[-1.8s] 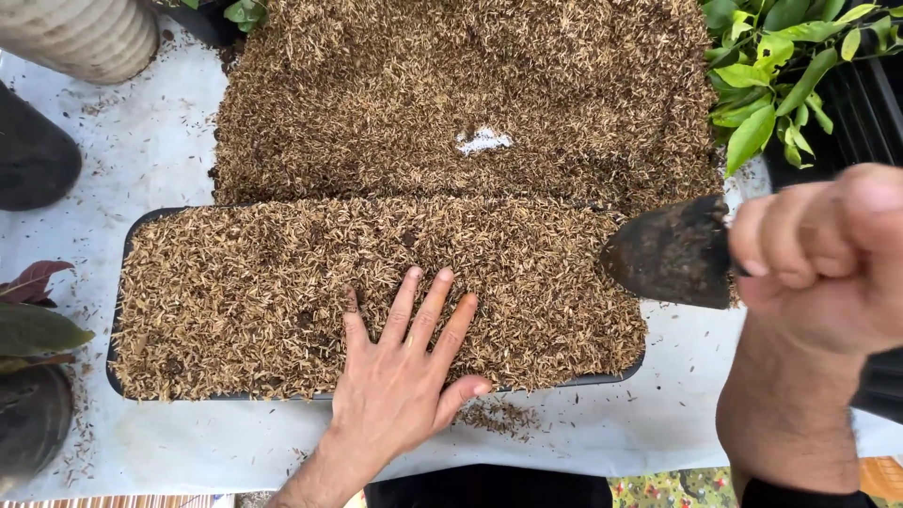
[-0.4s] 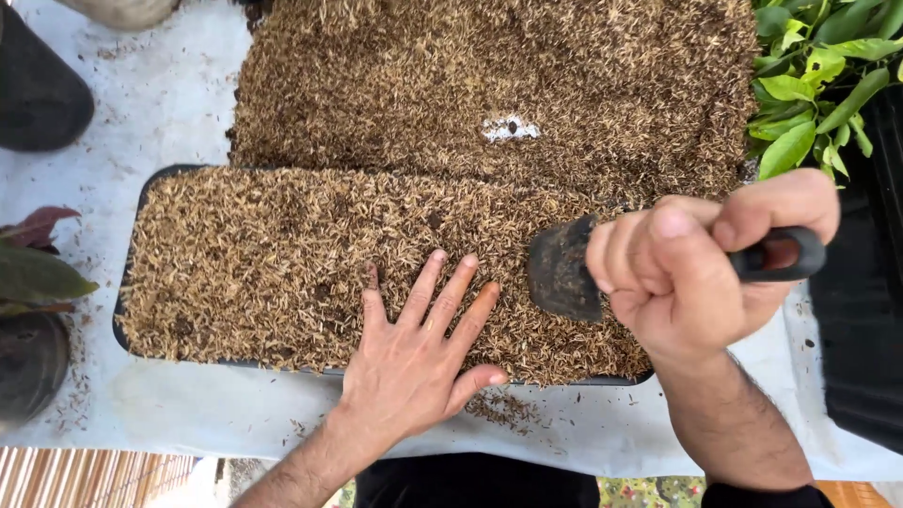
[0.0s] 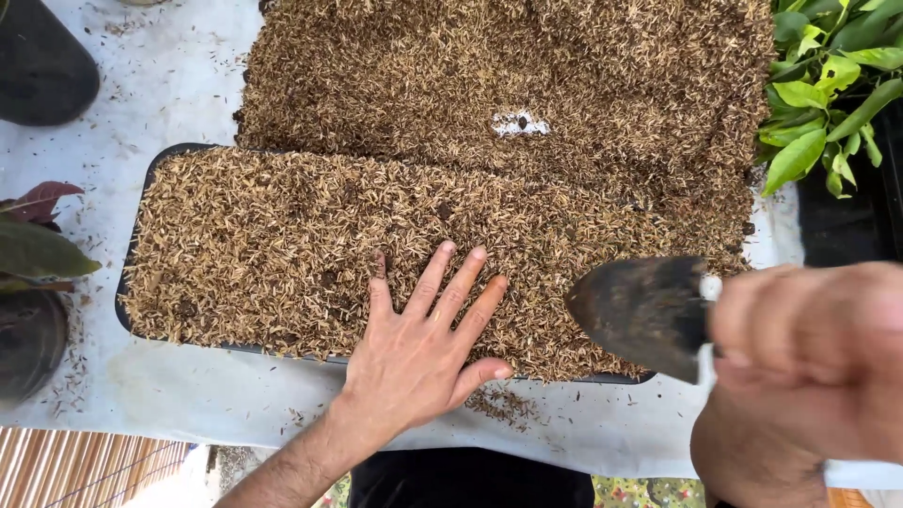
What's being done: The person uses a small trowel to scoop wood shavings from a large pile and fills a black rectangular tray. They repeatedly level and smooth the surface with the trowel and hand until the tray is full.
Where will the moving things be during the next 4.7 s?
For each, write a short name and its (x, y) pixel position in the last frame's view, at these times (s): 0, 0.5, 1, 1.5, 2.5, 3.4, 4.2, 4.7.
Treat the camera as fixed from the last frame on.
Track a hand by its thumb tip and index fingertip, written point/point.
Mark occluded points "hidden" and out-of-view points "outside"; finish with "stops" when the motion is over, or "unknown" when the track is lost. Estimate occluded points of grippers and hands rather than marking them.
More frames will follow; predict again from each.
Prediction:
small black trowel: (684, 319) (738, 326) (782, 324) (805, 345) (741, 376) (619, 362) (690, 287) (730, 73)
left hand: (513, 373)/(504, 274) (510, 371)/(501, 274) (509, 370)/(501, 275) (509, 370)/(502, 274) (511, 374)/(503, 277) (513, 374)/(504, 278) (517, 375)/(507, 278) (532, 229)/(518, 147)
right hand: (810, 307)/(881, 329) (881, 335)/(880, 380) outside (868, 395)/outside (859, 448)/(892, 474) (737, 356)/(750, 405) (790, 228)/(866, 253) outside

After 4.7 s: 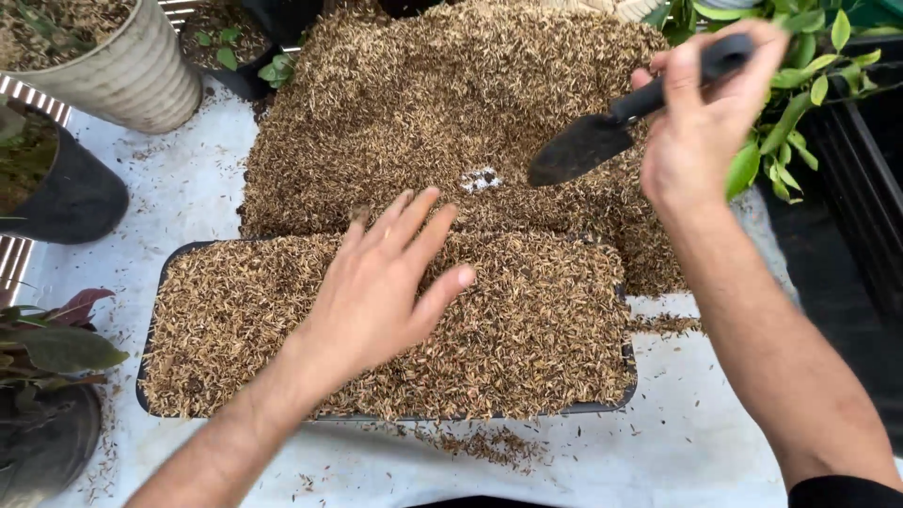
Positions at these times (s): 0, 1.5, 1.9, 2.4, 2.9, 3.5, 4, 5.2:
small black trowel: (618, 120) (580, 174) (640, 229) (650, 228) (683, 294) (537, 177) (486, 172) (671, 305)
left hand: (469, 272)/(451, 205) (477, 154)/(480, 106) (520, 228)/(533, 192) (499, 263)/(529, 215) (478, 341)/(520, 315) (399, 189)/(388, 162) (418, 169)/(417, 149) (510, 355)/(538, 310)
right hand: (682, 39)/(747, 28) (615, 178)/(630, 192) (682, 242)/(691, 234) (692, 257)/(713, 233) (735, 318)/(753, 283) (560, 186)/(577, 190) (520, 173)/(529, 188) (715, 326)/(730, 301)

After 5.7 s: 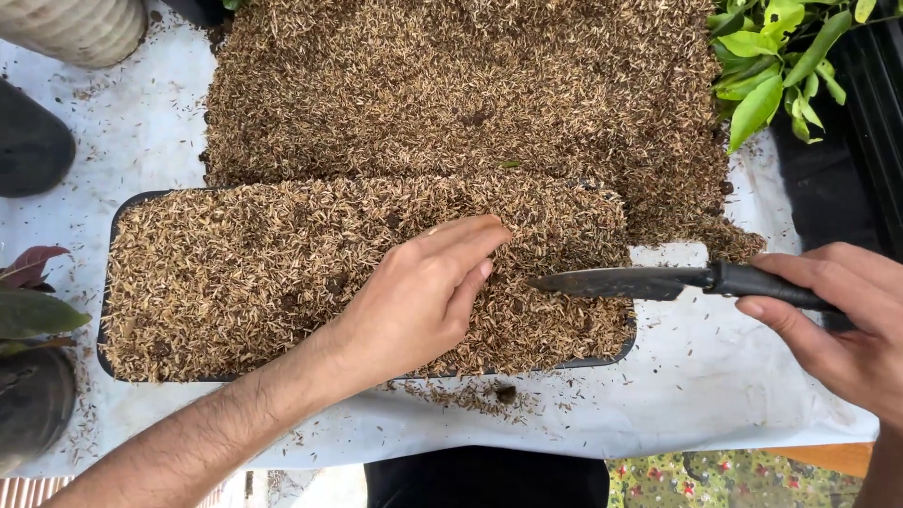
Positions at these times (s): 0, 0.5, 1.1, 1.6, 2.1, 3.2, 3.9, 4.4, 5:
small black trowel: (691, 279) (707, 265) (681, 184) (627, 175) (685, 166) (641, 225) (645, 232) (587, 245) (693, 305)
left hand: (481, 275)/(513, 231) (477, 264)/(503, 219) (447, 353)/(418, 264) (453, 342)/(427, 259) stops
right hand: (741, 304)/(755, 262) (770, 286)/(787, 241) outside/(861, 177) (770, 76)/(820, 87) (834, 76)/(818, 148) (755, 156)/(796, 182) (776, 161)/(809, 200) (697, 190)/(739, 221) (862, 326)/(855, 360)

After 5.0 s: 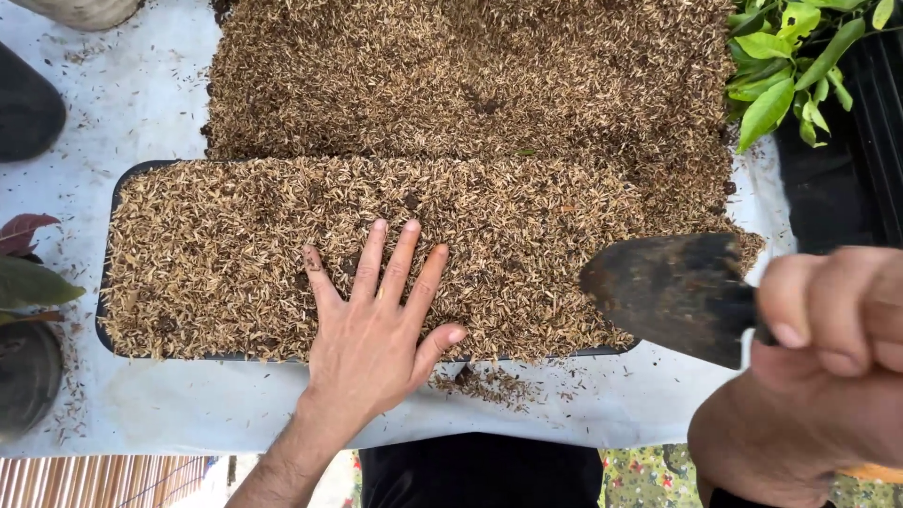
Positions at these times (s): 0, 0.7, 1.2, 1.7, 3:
small black trowel: (720, 299) (695, 289) (698, 244) hidden (597, 74)
left hand: (463, 331)/(442, 246) (465, 333)/(443, 249) (466, 335)/(443, 249) (465, 335)/(443, 251) (475, 96)/(470, 80)
right hand: (897, 322)/(880, 357) (817, 257)/(847, 303) (823, 201)/(869, 221) unknown

